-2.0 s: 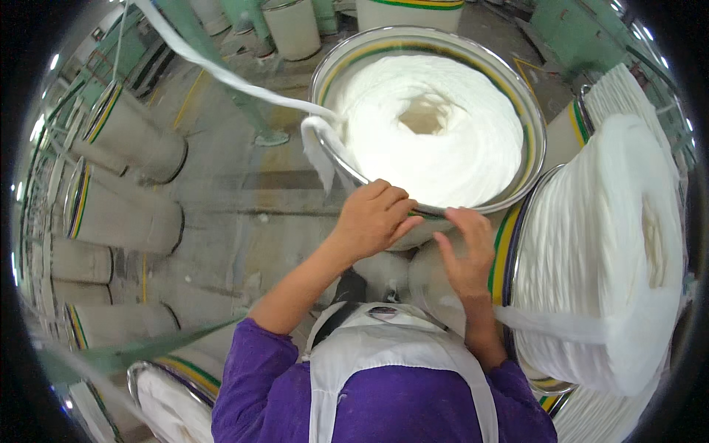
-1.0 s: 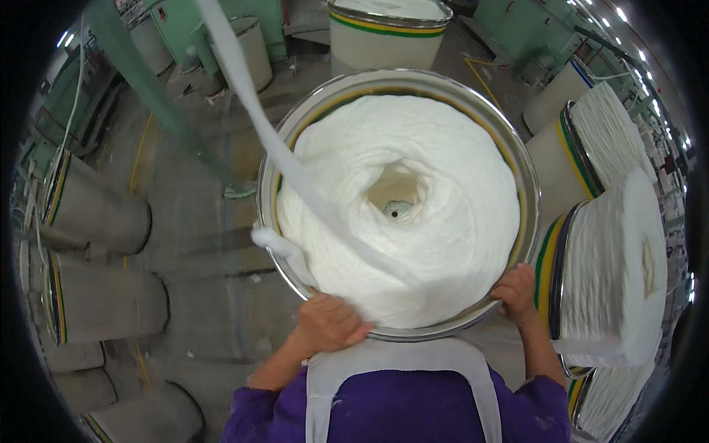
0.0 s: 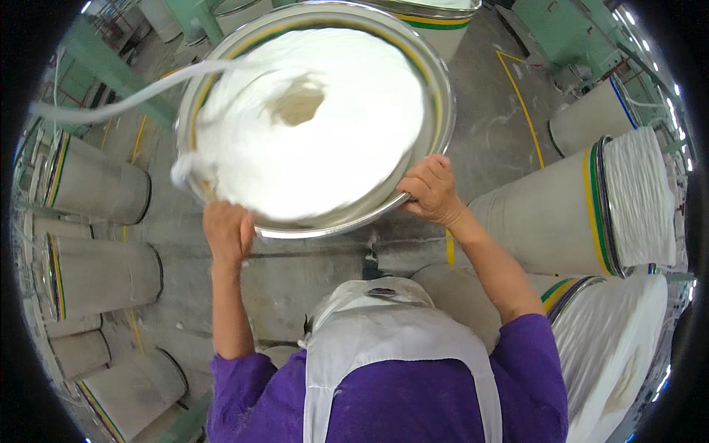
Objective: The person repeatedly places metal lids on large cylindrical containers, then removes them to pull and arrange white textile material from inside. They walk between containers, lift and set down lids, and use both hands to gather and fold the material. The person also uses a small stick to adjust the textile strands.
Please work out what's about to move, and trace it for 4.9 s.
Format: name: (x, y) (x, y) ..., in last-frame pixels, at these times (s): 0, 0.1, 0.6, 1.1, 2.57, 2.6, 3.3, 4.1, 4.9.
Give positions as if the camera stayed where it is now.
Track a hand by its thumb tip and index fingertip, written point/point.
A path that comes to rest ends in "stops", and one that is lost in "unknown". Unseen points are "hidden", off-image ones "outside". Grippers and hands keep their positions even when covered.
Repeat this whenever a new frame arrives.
striped can with low white sliver coil: (316, 124) (317, 121) (251, 108) (223, 88) outside stops
coiled bundle of white sliver: outside outside outside outside outside outside (372, 12) outside (364, 10)
left hand: (257, 212)/(247, 224) (280, 229)/(266, 243) (255, 190)/(235, 208) (208, 122)/(193, 142) (434, 30)/(431, 39) (432, 31)/(429, 39) (395, 16)/(393, 20) (406, 11)/(402, 15) (385, 49)/(377, 58)
right hand: (398, 201)/(405, 186) (408, 187)/(413, 173) (310, 108)/(296, 82) (356, 41)/(351, 37) (421, 11)/(417, 13) (423, 11)/(420, 15) (417, 53)/(415, 61) (423, 27)/(416, 38) (404, 17)/(399, 21)

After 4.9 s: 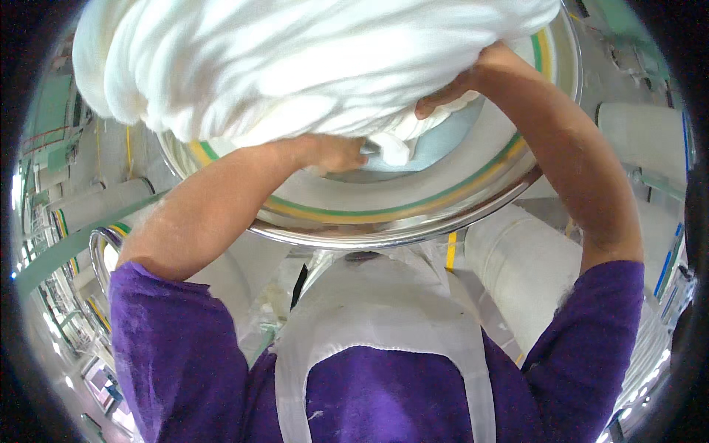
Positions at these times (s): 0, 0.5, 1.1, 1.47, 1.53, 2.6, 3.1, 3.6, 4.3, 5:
coiled bundle of white sliver: (316, 66) (299, 49) (248, 65) (277, 62) (282, 62) (221, 119) (263, 79) (215, 73) (196, 56) (74, 183)
white sliver strand end: (390, 146) hidden hidden hidden hidden hidden hidden (373, 98) (330, 110) (502, 189)
left hand: (366, 158)/(358, 151) (337, 92)/(330, 82) (371, 140)/(350, 145) (340, 159)/(331, 148) (340, 161)/(333, 146) (218, 213)/(216, 218) (429, 155)/(416, 144) (338, 81)/(338, 64) (316, 65)/(314, 69) (271, 180)/(282, 176)
right hand: (409, 102)/(401, 83) (347, 179)/(319, 141) (407, 178)/(402, 158) (503, 158)/(477, 123) (524, 165)/(495, 126) (347, 171)/(344, 154) (349, 144)/(346, 129) (393, 147)/(393, 140) (335, 83)/(392, 66) (586, 259)/(566, 264)

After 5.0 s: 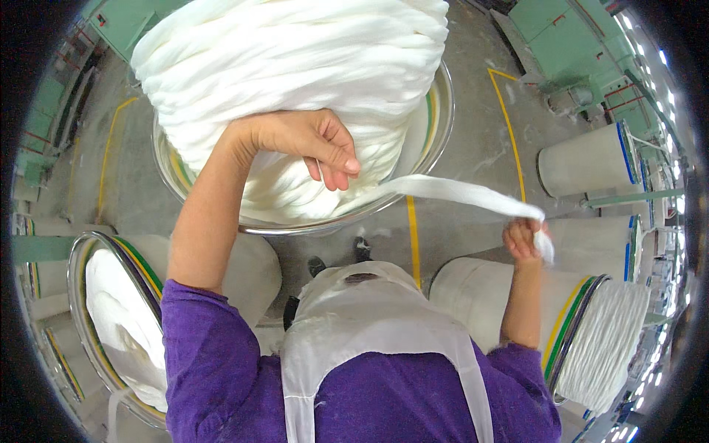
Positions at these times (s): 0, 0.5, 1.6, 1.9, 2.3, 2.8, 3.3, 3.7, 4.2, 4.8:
striped can partly filled with sliver: (305, 138) (305, 138) (206, 139) (170, 126) (156, 128) (175, 163) stops
striped can heaped with tall sliver coil: (554, 327) (554, 327) (554, 327) (554, 327) (554, 327) (554, 327) (554, 327) (554, 327) (564, 348) (578, 330)
coiled bundle of white sliver: (297, 83) (307, 82) (158, 105) (125, 101) (115, 106) (123, 114) stops
white sliver strand end: (476, 196) (423, 230) (224, 106) stops
left hand: (356, 171)/(350, 178) (358, 173)/(354, 178) (249, 110)/(244, 124) (188, 103)/(187, 116) (172, 99)/(171, 111) (275, 221)/(270, 227) (434, 204)/(436, 204) (468, 211)/(464, 209) (442, 159)/(438, 156) (552, 198)/(553, 202)
right hand: (543, 226)/(531, 232) (475, 280)/(476, 275) (271, 34)/(274, 38) (209, 37)/(216, 36) (183, 38)/(190, 40) (268, 101)/(267, 99) (244, 205)/(240, 207) (464, 332)/(459, 340) (538, 376)/(544, 381) (559, 305)/(567, 311)

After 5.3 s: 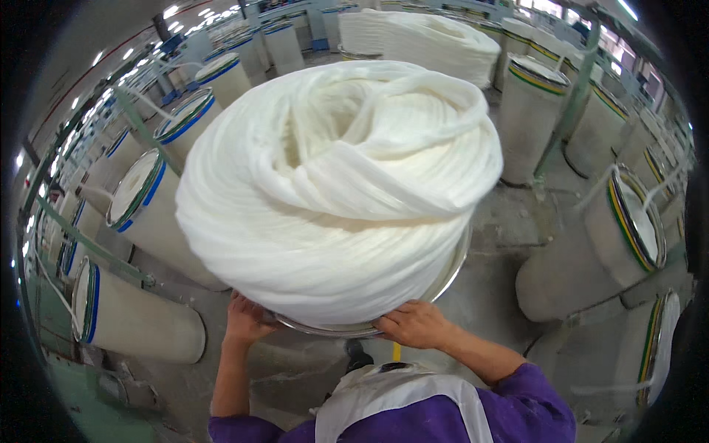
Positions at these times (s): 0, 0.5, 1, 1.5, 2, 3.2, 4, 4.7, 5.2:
striped can heaped with tall sliver coil: (341, 210) (387, 238) (430, 247) (497, 295) (556, 308) (554, 295) (554, 327) (557, 317) (557, 317)
white sliver strand end: (609, 387) (609, 387) (609, 387) (609, 387) (609, 387) (609, 387) (609, 387) (603, 399) (596, 398)
long white sliver strand end: hidden hidden (481, 190) (481, 190) hidden hidden (636, 351) stops
left hand: (287, 324)/(274, 297) (395, 409)/(396, 389) (377, 412)/(372, 391) (572, 393)/(564, 390) outside/(568, 433) (526, 440)/(517, 436) (594, 400)/(585, 401) (585, 431)/(588, 423) (604, 416)/(603, 411)
right hand: (384, 336)/(389, 324) (503, 334)/(508, 318) (502, 441)/(507, 435) outside (592, 436)/(596, 429) unknown

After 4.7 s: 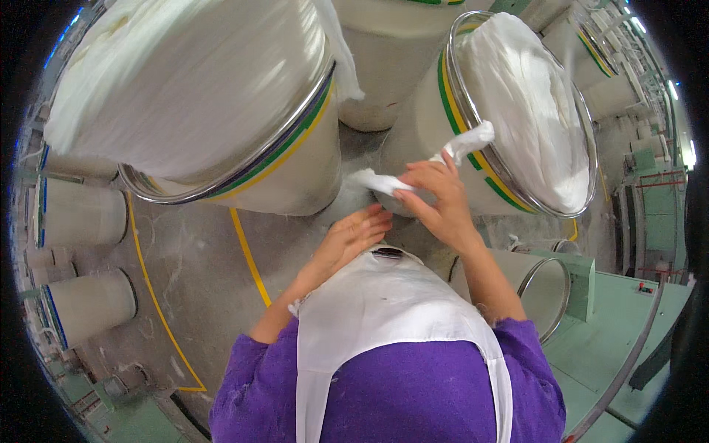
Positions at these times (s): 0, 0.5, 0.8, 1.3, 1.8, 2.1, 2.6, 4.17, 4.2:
white sliver strand end: (415, 174) (404, 173) (413, 178) (447, 183) (453, 191) (441, 168) (438, 163) (437, 177) (438, 179)
long white sliver strand end: (343, 61) (343, 61) (343, 61) (343, 61) (343, 61) (343, 61) (343, 61) (365, 115) (365, 114)
left hand: (363, 221)/(377, 209) (384, 190)/(397, 186) (396, 205)/(401, 186) (398, 181)/(426, 195) (419, 214)/(417, 227) (396, 181)/(405, 189) (404, 191)/(409, 172) (391, 186)/(397, 181) (392, 186)/(398, 179)
right hand: (402, 198)/(404, 187) (447, 229)/(459, 202) (395, 211)/(392, 185) (444, 186)/(426, 189) (541, 227)/(525, 225) (578, 308)/(566, 305) (415, 195)/(405, 176) (413, 209)/(424, 196) (416, 211)/(426, 201)

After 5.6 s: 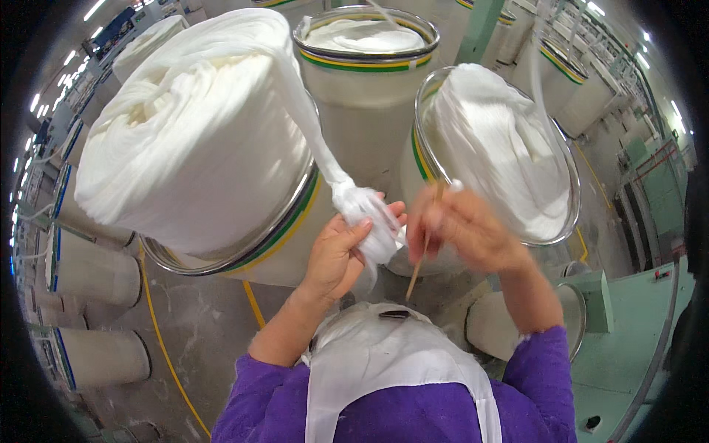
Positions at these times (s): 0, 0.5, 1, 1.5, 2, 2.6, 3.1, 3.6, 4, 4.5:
white sliver strand end: (393, 233) (422, 226) (413, 197) (411, 181) (385, 232) (402, 260) (401, 252) (420, 242) (369, 261) (369, 261)
long white sliver strand end: (330, 166) (346, 153) (338, 156) (343, 139) (347, 139) (339, 159) (329, 148) (367, 147) (305, 219) (305, 219)
thin wooden stick: (422, 249) (381, 168) (376, 146) (371, 143) (382, 148) (386, 155) (379, 158) (521, 102) (410, 304) (197, 351)
left hand: (369, 220)/(377, 198) (408, 256)/(405, 222) (407, 244)/(414, 233) (404, 233)/(420, 223) (401, 221)/(417, 214) (402, 231)/(414, 227) (400, 233)/(413, 236) (381, 247)/(395, 265) (335, 314)/(319, 303) (236, 347)/(235, 339)
right hand: (418, 221)/(407, 248) (352, 130)/(355, 159) (369, 172)/(368, 152) (370, 180)/(365, 158) (370, 177)/(372, 163) (375, 189)/(379, 181) (365, 190)/(378, 179) (618, 90)/(597, 61) (434, 289)/(415, 281) (172, 341)/(179, 344)

